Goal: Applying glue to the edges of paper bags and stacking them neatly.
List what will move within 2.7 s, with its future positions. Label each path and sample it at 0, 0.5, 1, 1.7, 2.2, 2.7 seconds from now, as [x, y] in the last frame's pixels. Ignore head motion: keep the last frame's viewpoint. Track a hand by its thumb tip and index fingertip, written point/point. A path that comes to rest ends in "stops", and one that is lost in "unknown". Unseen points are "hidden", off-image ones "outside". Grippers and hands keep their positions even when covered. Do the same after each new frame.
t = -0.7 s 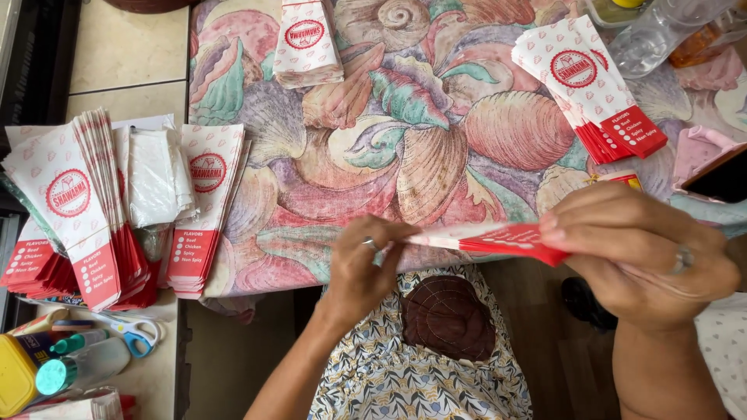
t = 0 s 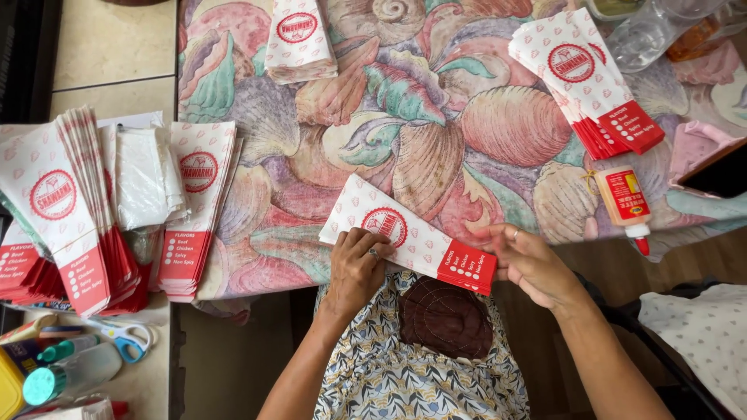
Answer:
red and white shawarma paper bag: [406, 236] [507, 126] [589, 78] [586, 73] [593, 68] hidden
left hand: [383, 244]/[391, 255] [363, 247]/[368, 235] [327, 247]/[333, 238] [313, 250]/[320, 242] [309, 252]/[317, 242] [153, 255]/[134, 245]
right hand: [493, 238]/[475, 231] [589, 149]/[599, 135] [642, 99]/[654, 89] [592, 108]/[626, 80] [585, 107]/[623, 85] [521, 175]/[531, 159]

